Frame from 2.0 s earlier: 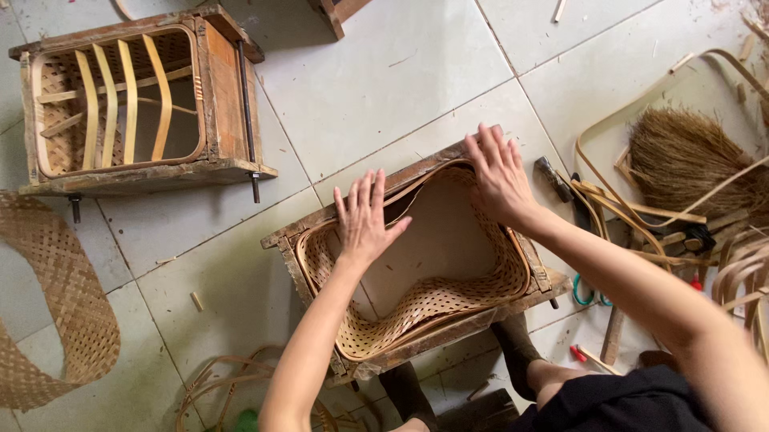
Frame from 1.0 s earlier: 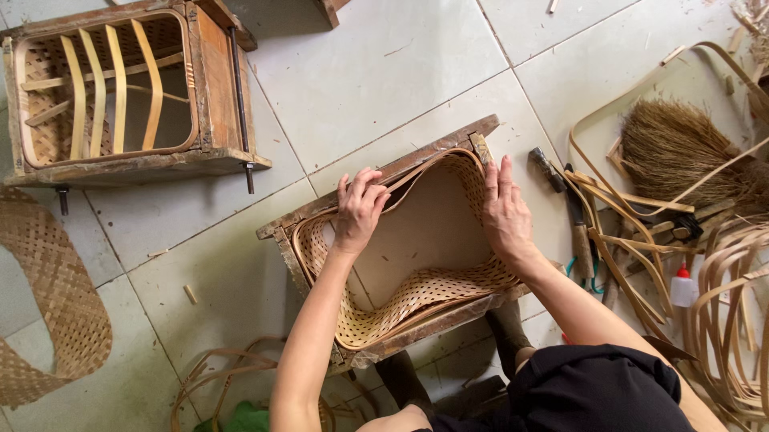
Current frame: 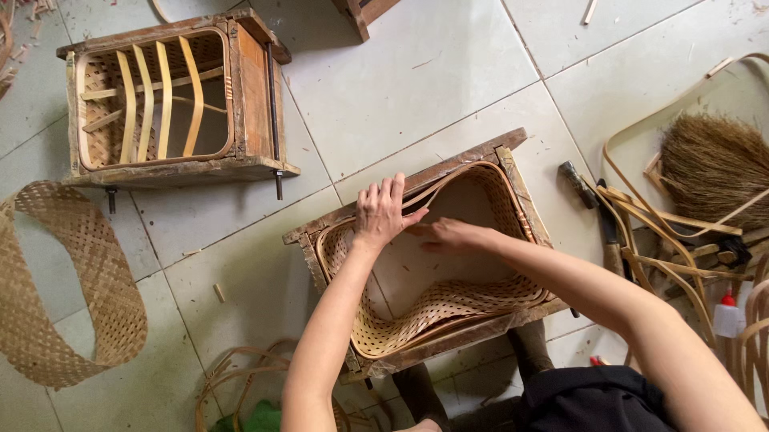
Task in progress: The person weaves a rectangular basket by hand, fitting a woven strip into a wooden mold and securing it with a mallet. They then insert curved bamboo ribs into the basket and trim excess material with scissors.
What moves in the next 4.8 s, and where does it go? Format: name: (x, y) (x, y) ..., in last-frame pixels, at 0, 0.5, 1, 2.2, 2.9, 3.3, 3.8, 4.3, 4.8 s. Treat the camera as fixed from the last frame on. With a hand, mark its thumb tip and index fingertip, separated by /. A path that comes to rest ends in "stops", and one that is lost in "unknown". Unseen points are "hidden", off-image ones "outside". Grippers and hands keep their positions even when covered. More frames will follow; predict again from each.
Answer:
woven bamboo band: (435, 266) (432, 269) (432, 269) (419, 270) (428, 269) (423, 264) stops
thin rectangular bamboo hoop: (699, 146) (699, 146) (699, 146) (699, 146) (751, 153) (465, 258) (374, 347) (376, 310) (398, 290)
left hand: (427, 210)/(397, 173) (422, 203)/(396, 182) (426, 196)/(396, 187) (448, 357)/(452, 324) (444, 324)/(441, 296) (454, 311)/(455, 287) (456, 319)/(463, 311) (452, 321)/(461, 311) (446, 317)/(450, 308)
right hand: (417, 244)/(408, 228) (401, 221)/(402, 214) (405, 213)/(404, 215) (441, 323)/(433, 314) (687, 184)/(687, 186) (665, 261)/(647, 267) (448, 212)/(444, 202) (440, 208)/(437, 203) (452, 186)/(468, 175)

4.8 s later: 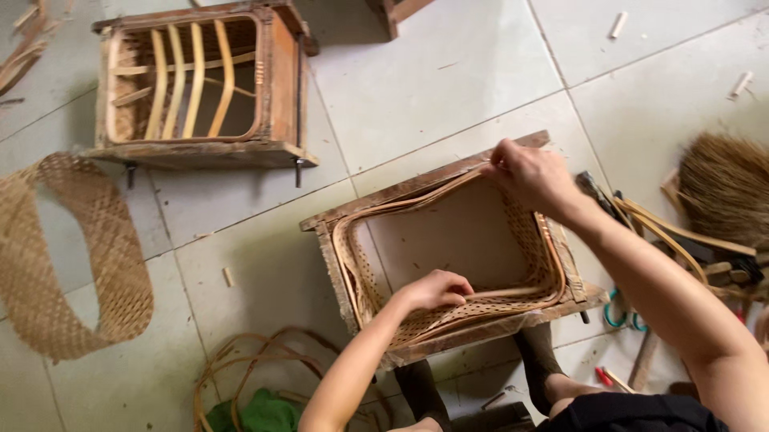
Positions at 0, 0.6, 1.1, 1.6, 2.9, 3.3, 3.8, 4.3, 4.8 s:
woven bamboo band: (447, 260) (447, 260) (447, 260) (447, 260) (447, 260) (447, 260) (447, 260) (430, 255) (431, 256)
thin rectangular bamboo hoop: (451, 242) (452, 243) (452, 231) (452, 221) (464, 247) (431, 259) (438, 248) stops
left hand: (465, 305)/(469, 297) (456, 270)/(460, 256) unknown
right hand: (487, 169)/(503, 160) (525, 178)/(506, 166) unknown

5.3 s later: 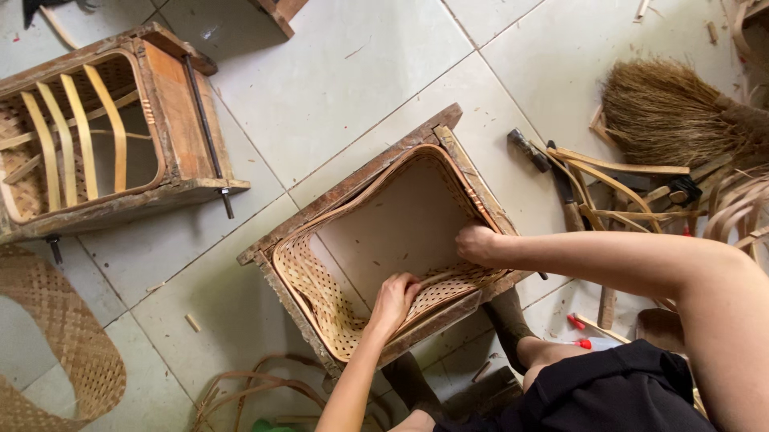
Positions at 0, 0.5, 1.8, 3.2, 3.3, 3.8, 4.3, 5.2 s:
thin rectangular bamboo hoop: hidden hidden hidden hidden hidden outside outside (409, 229)
left hand: (416, 285)/(416, 284) (371, 216)/(368, 215) (346, 198)/(333, 180) (430, 335)/(418, 309) (426, 336)/(418, 310) (418, 348)/(415, 324) (426, 348)/(420, 320) (367, 336)/(363, 331)
right hand: (476, 254)/(469, 247) (389, 218)/(392, 213) (370, 177)/(350, 161) (453, 322)/(428, 304) (452, 320)/(430, 307) (619, 269)/(612, 248) outside (441, 314)/(403, 307)

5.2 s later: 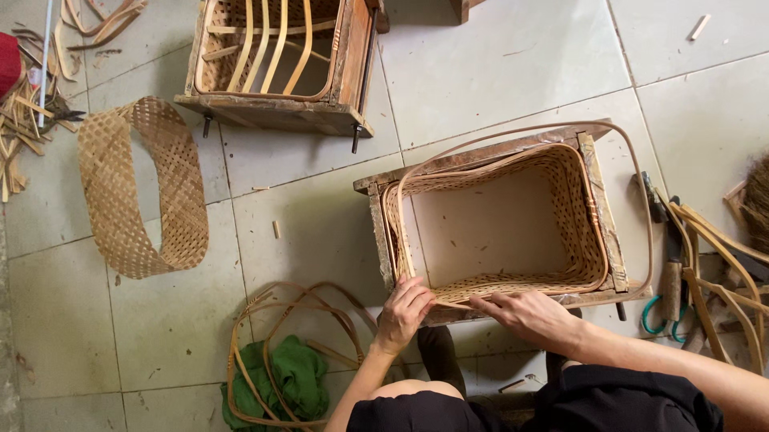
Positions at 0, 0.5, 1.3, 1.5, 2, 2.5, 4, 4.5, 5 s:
thin rectangular bamboo hoop: (525, 216) (503, 204) (497, 212) (497, 213) (493, 214) (489, 216) (492, 235) (485, 238) (474, 257)
left hand: (432, 302)/(431, 296) (421, 304)/(419, 298) (437, 324)/(417, 305) (438, 320)/(418, 304) (439, 319)/(416, 303) (440, 327)/(419, 310) (442, 335)/(414, 315) (439, 333)/(414, 315) (433, 337)/(411, 320)
right hand: (508, 313)/(475, 291) (481, 291)/(454, 290) (462, 301)/(443, 289) (391, 233)/(400, 234) (395, 228)/(402, 231) (512, 164)/(502, 171) (612, 321)/(583, 286) (604, 314)/(581, 285) (582, 318)/(575, 288)

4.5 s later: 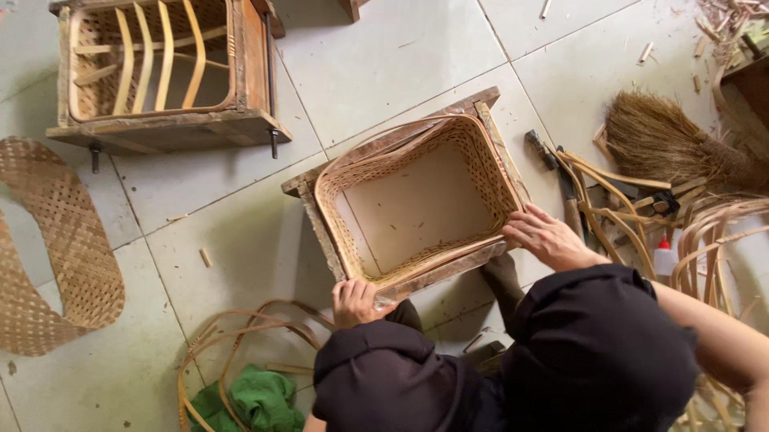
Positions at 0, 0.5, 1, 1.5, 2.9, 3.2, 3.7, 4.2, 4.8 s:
thin rectangular bamboo hoop: (418, 197) (415, 208) (412, 215) (413, 207) (415, 212) (416, 217) (413, 220) (409, 226) (412, 227)
left hand: (397, 298)/(371, 289) (393, 305)/(369, 295) (395, 316)/(373, 305) (397, 312)/(373, 302) (381, 192)/(381, 165) (400, 184)/(405, 166) (394, 182)/(402, 174) (395, 195)/(399, 190) (394, 188)/(384, 189)
right hand: (526, 243)/(503, 223) (510, 251)/(499, 228) (513, 270)/(504, 239) (397, 154)/(376, 134) (408, 189)/(397, 179) (463, 172)/(469, 156) (505, 181)/(505, 175) (494, 171)/(493, 173) (494, 167)/(508, 173)

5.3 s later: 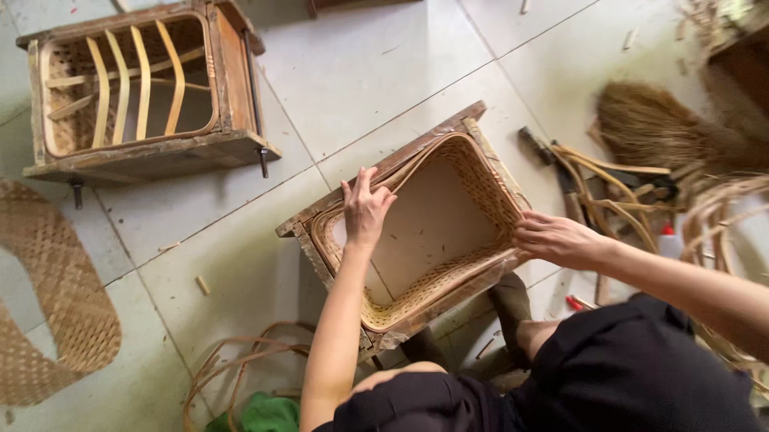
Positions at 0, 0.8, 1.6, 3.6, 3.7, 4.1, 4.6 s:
woven bamboo band: (416, 234) (425, 217) (425, 217) (450, 215) (424, 228) (426, 220) (426, 220)
thin rectangular bamboo hoop: (416, 232) (422, 224) (422, 226) (447, 218) (419, 232) (425, 217) (425, 217)
left hand: (394, 195)/(385, 196) (402, 193)/(374, 159) (404, 184)/(372, 165) (392, 181)/(370, 163) (387, 192)/(364, 173) (386, 262)/(368, 236) (350, 316)/(327, 304)
right hand: (537, 245)/(509, 233) (436, 298)/(437, 288) (421, 294)/(427, 285) unknown

